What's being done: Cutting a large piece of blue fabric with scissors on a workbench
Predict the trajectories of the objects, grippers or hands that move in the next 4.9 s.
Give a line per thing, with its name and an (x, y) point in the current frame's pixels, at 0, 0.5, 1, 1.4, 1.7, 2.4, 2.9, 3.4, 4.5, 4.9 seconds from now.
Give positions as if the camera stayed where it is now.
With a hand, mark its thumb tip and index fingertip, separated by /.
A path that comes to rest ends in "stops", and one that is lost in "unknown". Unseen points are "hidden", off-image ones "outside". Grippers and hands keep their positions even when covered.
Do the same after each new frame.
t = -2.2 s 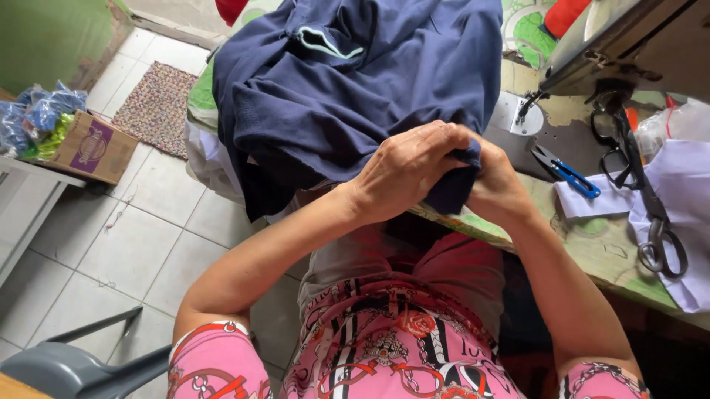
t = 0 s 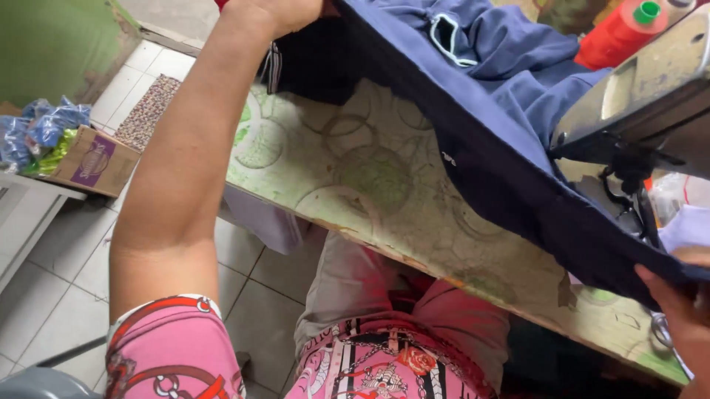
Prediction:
navy blue shirt: (505, 116) (508, 120) (512, 123) (403, 177) (393, 198) (403, 206) (397, 193) stops
large dark metal scissors: (659, 299) (659, 299) (659, 299) (659, 299) (659, 299) (659, 299) (663, 304) (667, 286) outside outside

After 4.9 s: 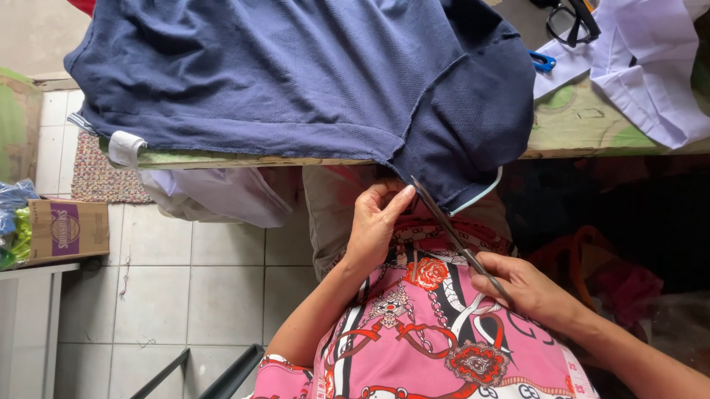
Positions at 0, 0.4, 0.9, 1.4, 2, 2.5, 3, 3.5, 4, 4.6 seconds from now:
large dark metal scissors: (457, 241) (446, 234) (445, 232) (448, 230) (441, 212) (436, 204) (435, 195) (428, 181) (417, 169) (422, 169)
left hand: (412, 188)/(415, 187) (414, 190)/(413, 194) (419, 192)/(417, 194) (419, 191)/(417, 194) (418, 190)/(413, 188) (381, 163)/(385, 166) (381, 163)/(382, 167) (380, 163)/(384, 165) (380, 163)/(381, 168) (367, 156)/(374, 167)
right hand: (471, 277)/(463, 284) (451, 270)/(463, 282) (448, 273)/(460, 284) (456, 266)/(469, 277) (453, 253)/(471, 260) (457, 243)/(478, 250) (468, 225)/(483, 233) (462, 212)/(476, 214) (458, 199)/(472, 202) (467, 205)/(483, 203)

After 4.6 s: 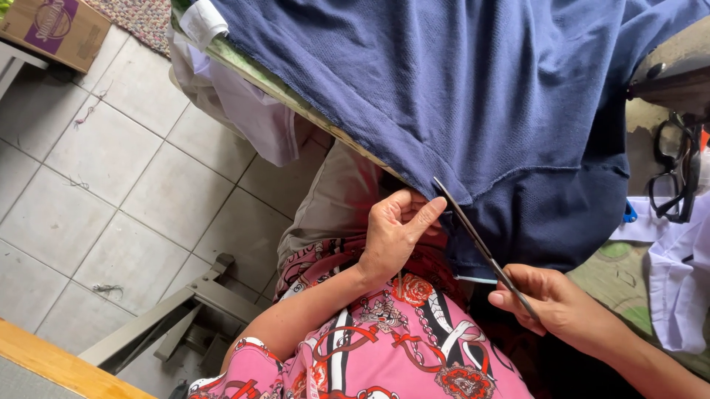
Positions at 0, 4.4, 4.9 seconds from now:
navy blue shirt: (444, 94) hidden (378, 42)

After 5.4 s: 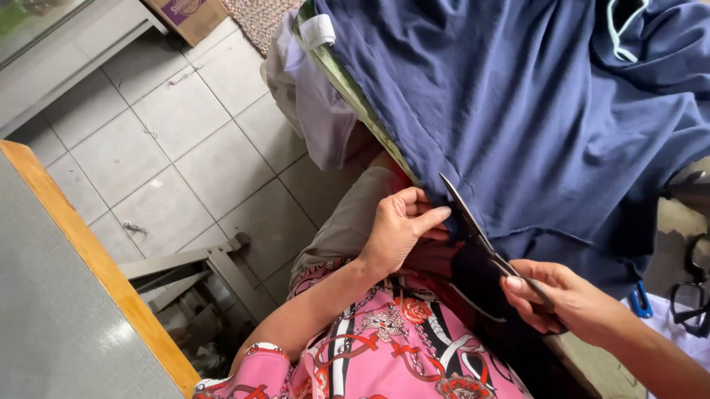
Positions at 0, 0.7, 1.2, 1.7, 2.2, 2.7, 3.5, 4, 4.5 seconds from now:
navy blue shirt: (521, 127) (525, 131) (522, 130) (521, 125) (515, 124) (510, 116) (504, 104) (508, 99) (503, 95)
large dark metal scissors: (488, 246) (489, 249) (472, 227) (462, 209) (449, 189) (439, 172) (428, 159) (417, 134) (406, 114)
left hand: (448, 208)/(443, 206) (450, 209)/(443, 210) (447, 212)/(438, 213) (442, 217)/(439, 214) (432, 221)/(427, 216) (424, 224)/(421, 217) (416, 227)/(404, 223) (410, 228)/(398, 224) (405, 227)/(398, 222)
right hand: (505, 279)/(524, 302) (496, 288)/(523, 301) (478, 265)/(500, 277) (470, 241)/(490, 258) (459, 218)/(474, 235) (448, 198)/(468, 220) (431, 184)/(454, 195) (421, 159)/(446, 173) (410, 133)/(433, 150)

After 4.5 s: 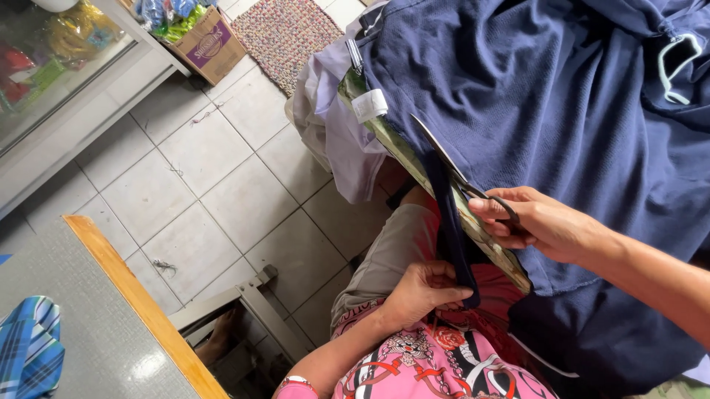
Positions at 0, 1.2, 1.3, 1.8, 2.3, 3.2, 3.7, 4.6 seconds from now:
navy blue shirt: (555, 150) (560, 139) (564, 136) (575, 148) (583, 157) (571, 156) (561, 147) (554, 144)
large dark metal scissors: (465, 185) (444, 156) (449, 160) (500, 198) (515, 216) (489, 215) (485, 216) (466, 201)
left hand: (471, 293)/(462, 287) (474, 297)/(468, 293) (475, 297)/(468, 292) (504, 340)/(487, 330) (383, 112)/(361, 122) (395, 151)/(389, 141) (404, 167)/(385, 155) (402, 166)/(387, 149)
right hand: (472, 204)/(498, 220) (448, 180)/(477, 186) (451, 182)/(481, 185) (509, 231)/(543, 230) (518, 247)/(559, 246) (501, 253)/(547, 247) (489, 244)/(529, 248) (476, 237)/(516, 233)

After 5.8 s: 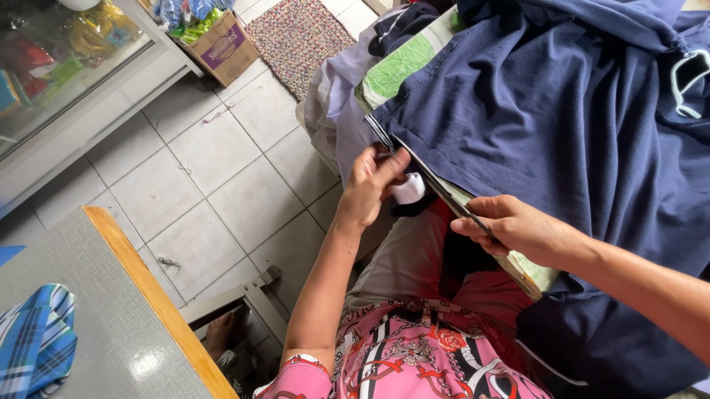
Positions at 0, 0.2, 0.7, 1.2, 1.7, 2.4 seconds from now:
navy blue shirt: (571, 155) (571, 154) (574, 149) (577, 147) (582, 149) (601, 159)
large dark metal scissors: (449, 197) (446, 193) (437, 184) (427, 173) (424, 166) (417, 158)
left hand: (408, 154)/(397, 151) (387, 131)/(382, 134) (387, 133)/(385, 137) (384, 134)/(385, 140) (389, 137)/(389, 141) (391, 149)/(386, 152)
right hand: (453, 224)/(476, 235) (449, 219)/(474, 234) (443, 216)/(467, 227) (430, 202)/(451, 215) (418, 191)/(444, 205) (417, 193)/(435, 203)

